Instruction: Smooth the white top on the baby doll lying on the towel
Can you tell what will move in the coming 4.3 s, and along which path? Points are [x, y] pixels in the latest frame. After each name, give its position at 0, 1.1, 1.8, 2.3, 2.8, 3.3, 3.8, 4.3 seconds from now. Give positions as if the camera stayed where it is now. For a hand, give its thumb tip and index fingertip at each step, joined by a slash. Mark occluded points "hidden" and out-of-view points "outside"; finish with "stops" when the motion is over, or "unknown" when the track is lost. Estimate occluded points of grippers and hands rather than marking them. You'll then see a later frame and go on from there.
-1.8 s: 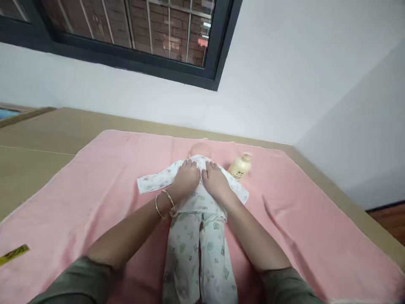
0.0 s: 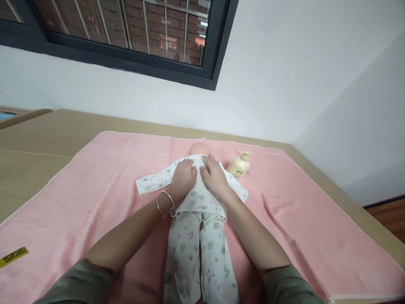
left hand: [194, 166]/[195, 161] [227, 142]/[238, 143] [211, 152]/[228, 154] [189, 135]/[209, 133] [194, 139]/[211, 136] [201, 152]/[217, 146] [235, 195]/[238, 163] [174, 158]/[183, 135]
right hand: [202, 166]/[202, 155] [243, 159]/[240, 145] [240, 159]/[237, 150] [236, 156]/[235, 152] [237, 155]/[237, 150] [197, 164]/[202, 142] [239, 177]/[227, 140] [176, 251]/[182, 171]

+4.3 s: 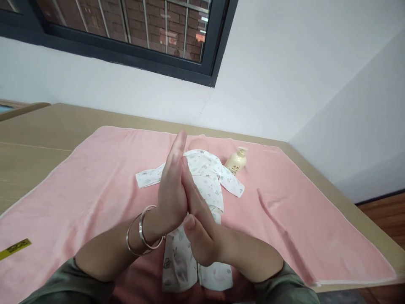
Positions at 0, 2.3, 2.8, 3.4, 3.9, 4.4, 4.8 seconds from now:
right hand: [177, 227]/[182, 159] [166, 287]/[197, 196] [209, 178]/[216, 143] [195, 163]/[192, 156] [195, 165]/[192, 157] [193, 166]/[191, 157] [197, 163]/[202, 155]

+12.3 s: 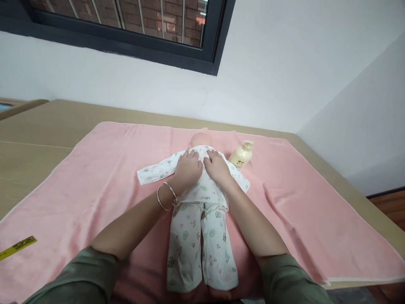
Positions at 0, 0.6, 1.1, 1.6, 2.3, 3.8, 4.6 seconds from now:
left hand: [199, 161]/[199, 153] [199, 160]/[199, 154] [196, 157]/[197, 150] [193, 157]/[196, 150] [195, 152]/[199, 151] [209, 137]/[224, 141] [212, 160]/[218, 144]
right hand: [206, 157]/[206, 150] [208, 157]/[208, 150] [207, 158]/[207, 151] [203, 156]/[201, 147] [204, 155]/[202, 146] [243, 149]/[241, 139] [215, 165]/[209, 137]

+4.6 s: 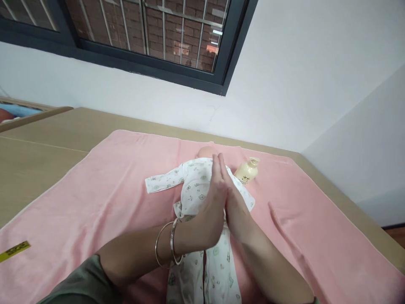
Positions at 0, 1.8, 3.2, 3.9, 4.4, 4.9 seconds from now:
white patterned baby top: [197, 185] [197, 185] [204, 190] [202, 190] [205, 190] [207, 191]
left hand: [222, 175]/[227, 160] [236, 218]/[236, 180] [198, 165]/[201, 162] [199, 167]/[203, 163] [206, 171]/[205, 163] [206, 179]/[207, 169]
right hand: [226, 180]/[220, 154] [245, 204]/[240, 165] [209, 170]/[211, 163] [203, 178]/[205, 166] [211, 171]/[213, 163] [214, 170]/[213, 163]

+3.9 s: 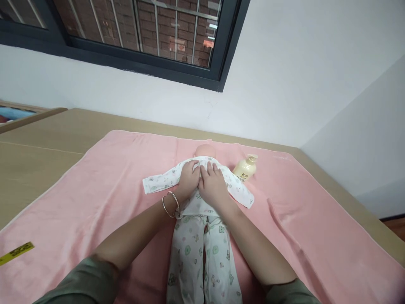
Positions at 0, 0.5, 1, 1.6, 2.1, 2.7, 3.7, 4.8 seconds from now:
left hand: [197, 166]/[200, 162] [204, 169]/[202, 162] [204, 178]/[204, 167] [203, 175]/[201, 166] [201, 167]/[201, 164] [201, 171]/[200, 170] [202, 169]/[200, 169] [203, 170]/[199, 164]
right hand: [201, 176]/[203, 164] [209, 169]/[211, 161] [212, 169]/[210, 161] [210, 169]/[209, 161] [206, 178]/[205, 168] [209, 169]/[211, 160] [209, 174]/[207, 172] [209, 170]/[209, 163]

